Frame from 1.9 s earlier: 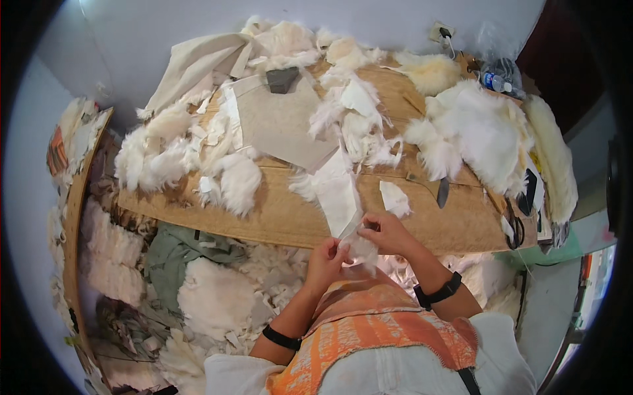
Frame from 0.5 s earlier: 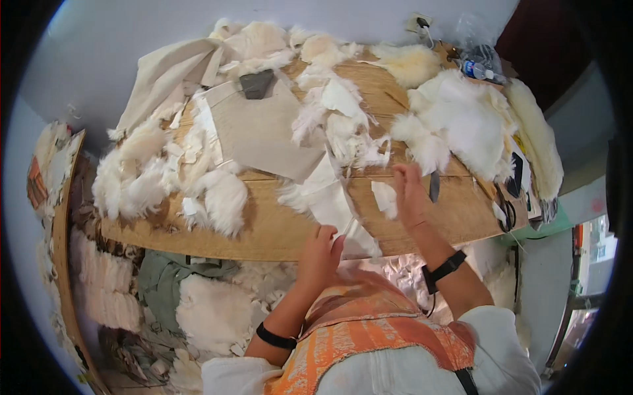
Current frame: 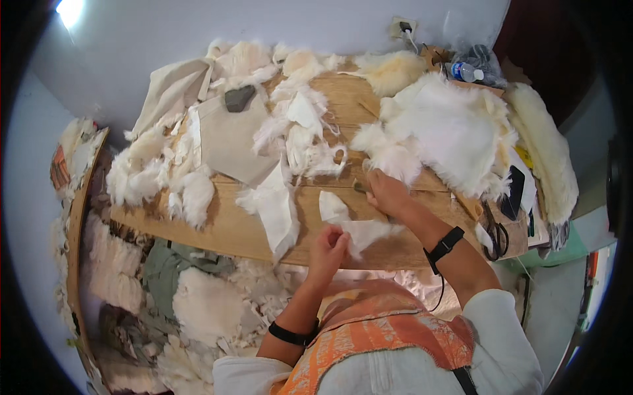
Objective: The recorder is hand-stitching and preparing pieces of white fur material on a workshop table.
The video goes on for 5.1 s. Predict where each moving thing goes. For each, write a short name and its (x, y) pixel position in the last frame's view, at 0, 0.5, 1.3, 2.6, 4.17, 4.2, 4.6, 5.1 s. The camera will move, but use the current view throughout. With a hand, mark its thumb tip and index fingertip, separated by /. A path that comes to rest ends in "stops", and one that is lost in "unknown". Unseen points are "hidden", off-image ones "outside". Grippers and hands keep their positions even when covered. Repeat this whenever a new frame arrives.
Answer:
small white fur patch: (368, 235) (348, 242) (339, 253) (348, 249) (318, 286) (321, 283) (312, 259) (303, 254)
triangular white fur scrap: (333, 207) (333, 207) (333, 207) (333, 207) (335, 193) (334, 192) (343, 200) (343, 200)
brass-handled fur knife: (368, 189) (387, 202) (343, 225) (377, 229) (404, 203) stops
left hand: (348, 236)/(346, 239) (326, 243)/(326, 246) (322, 237)/(319, 236) (291, 269)/(296, 272) (299, 271)/(297, 270) (304, 270)/(302, 269) (300, 253)/(300, 255) (293, 250)/(295, 247)
right hand: (369, 196)/(372, 185) (378, 191)/(370, 191) (334, 231)/(330, 229) (359, 234)/(355, 236) (327, 205)/(324, 198) (335, 197)/(329, 186) (317, 239)/(317, 235) (315, 238)/(318, 229)

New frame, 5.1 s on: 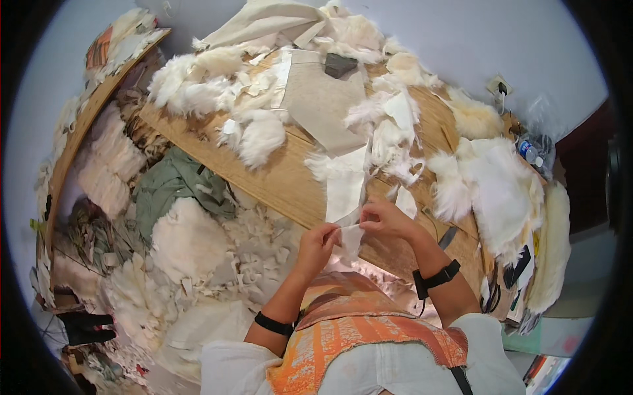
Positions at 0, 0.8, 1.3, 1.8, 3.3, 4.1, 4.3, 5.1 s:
needle with white thread: hidden hidden hidden hidden (519, 275) (470, 282) (451, 252) (341, 218)
left hand: (338, 232)/(340, 230) (326, 233)/(320, 239) (328, 233)/(323, 239) (326, 232)/(323, 236) (373, 271)/(368, 264) (465, 289)/(472, 278) (399, 269)/(402, 274) (340, 229)/(334, 216)
right hand: (362, 229)/(367, 222) (366, 166)/(367, 155) (351, 178)/(352, 167) (360, 208)/(358, 208) (519, 272)/(519, 269) (482, 286)/(482, 279) (504, 230)/(503, 231) (347, 222)/(344, 213)

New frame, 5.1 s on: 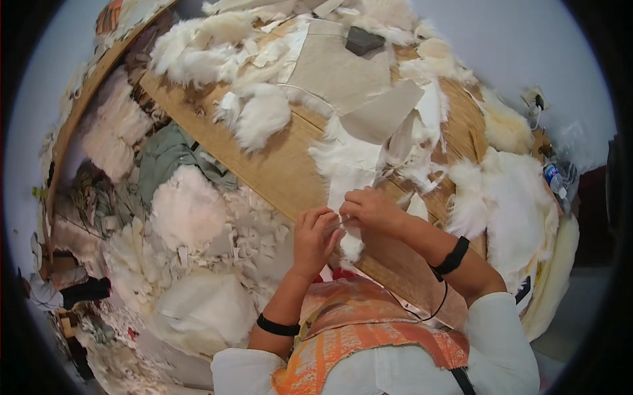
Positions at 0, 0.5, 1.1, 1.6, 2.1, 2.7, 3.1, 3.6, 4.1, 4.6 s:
needle with white thread: (342, 219) (341, 217) (340, 214) (332, 218) (347, 281) (348, 238) (343, 252) (356, 307) (348, 226) (361, 302)
left hand: (339, 232)/(335, 216) (336, 226)/(334, 217) (336, 226)/(335, 218) (334, 224)/(332, 216) (334, 228)/(331, 220) (347, 255)/(344, 244) (334, 217)/(331, 214) (332, 215)/(329, 214) (334, 224)/(339, 223) (333, 215)/(329, 213)
right hand: (348, 224)/(346, 215) (351, 219)/(350, 215) (353, 212)/(346, 206) (348, 225)/(340, 225) (360, 310)/(355, 306) (362, 230)/(361, 227) (351, 254)/(347, 250) (370, 339)/(365, 335) (353, 234)/(352, 232) (374, 320)/(371, 319)

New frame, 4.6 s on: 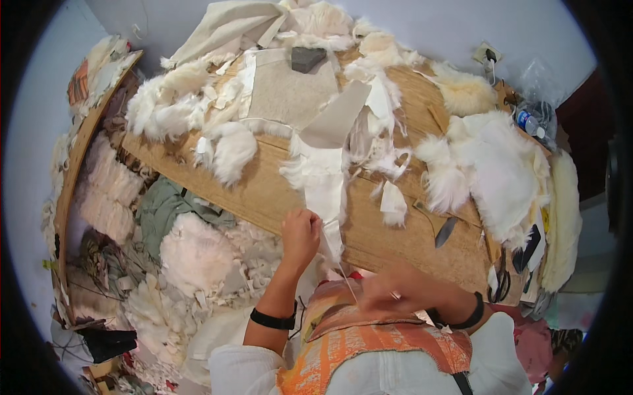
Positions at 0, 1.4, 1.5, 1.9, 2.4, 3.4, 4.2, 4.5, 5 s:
large white fur panel: (318, 166) (316, 164) (315, 166) (312, 167) (316, 165) (300, 167) stops
needle with white thread: (352, 291) (399, 284) (405, 260) (407, 250) hidden hidden hidden hidden hidden
left hand: (318, 222)/(315, 222) (320, 226)/(323, 223) (321, 229)/(327, 228) (313, 227)/(316, 230) (311, 240)/(309, 245) (331, 234)/(334, 200) (301, 145)/(285, 121) (317, 141)/(314, 133) (308, 221)/(317, 219)
right hand: (369, 306)/(365, 305) (409, 281)/(409, 279) (420, 266)/(419, 262) (413, 247)/(413, 249) (343, 220)/(341, 213) (426, 229)/(424, 229) (530, 263)/(532, 260) (493, 231)/(495, 219) (432, 222)/(435, 215)

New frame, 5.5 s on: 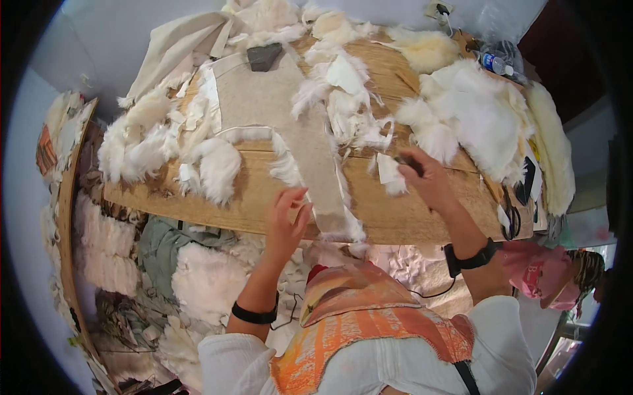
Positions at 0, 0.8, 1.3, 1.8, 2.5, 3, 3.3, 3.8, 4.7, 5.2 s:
brass-handled fur knife: (413, 168) (321, 196) (328, 195) (325, 176) (317, 188) (330, 214) (333, 207) (337, 225) (354, 167) (346, 216)
left hand: (307, 206)/(308, 192) (333, 198)/(333, 191) (340, 201)/(339, 192) (336, 177)/(336, 171) (329, 184)/(329, 180) (339, 218)/(342, 210) (342, 213)/(343, 205) (345, 230)/(347, 221) (349, 240)/(332, 241) (348, 239)/(347, 239)
right hand: (398, 172)/(399, 159) (352, 199)/(354, 194) (352, 197)/(353, 194) (350, 189)/(351, 189) (378, 185)/(375, 185) (355, 215)/(356, 211) (355, 215)/(357, 211) (359, 226)/(362, 225) (348, 163)/(341, 169) (344, 228)/(334, 230)

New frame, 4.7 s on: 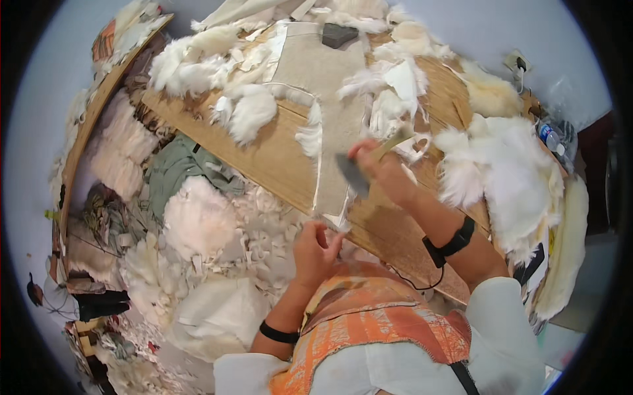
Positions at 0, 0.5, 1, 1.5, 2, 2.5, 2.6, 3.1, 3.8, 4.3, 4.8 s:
brass-handled fur knife: (370, 161) (344, 207) (345, 196) (367, 190) (422, 200) (422, 200) (422, 200) (422, 200) (422, 200) (422, 200) hidden
beige pattern template: (326, 84) (326, 84) (326, 84) (326, 84) (325, 66) (342, 74) (341, 73) (330, 82) hidden hidden (377, 195)
large white fur panel: (311, 133) (311, 133) (311, 133) (311, 133) (317, 138) (322, 121) (322, 121) (308, 128) (338, 50) (351, 103) (356, 98)
dark gray stone weight: (338, 35) (338, 35) (338, 35) (338, 35) (338, 35) (369, 39) (382, 41) stops
fluffy oval white fur clump: (252, 114) (252, 114) (252, 114) (252, 114) (252, 114) (252, 114) (252, 114) (252, 114) (252, 114) (245, 117) (212, 76)
left hand: (336, 231)/(320, 224) (337, 231)/(335, 230) (350, 230)/(345, 226) (333, 259)/(329, 257) (326, 99)/(326, 74) (368, 49)/(364, 40) (371, 54)/(375, 50) (328, 51)/(330, 45) outside (237, 102)/(236, 94) (282, 80)/(278, 76)
right hand: (366, 155)/(357, 159) (337, 218)/(327, 215) (341, 204)/(334, 206) (371, 197)/(371, 195) (364, 207)/(374, 186) (346, 205)/(367, 191) (350, 211)/(370, 197) (361, 237)/(380, 218) (442, 235)/(451, 224) (387, 251)/(392, 243) (452, 206)/(456, 205)

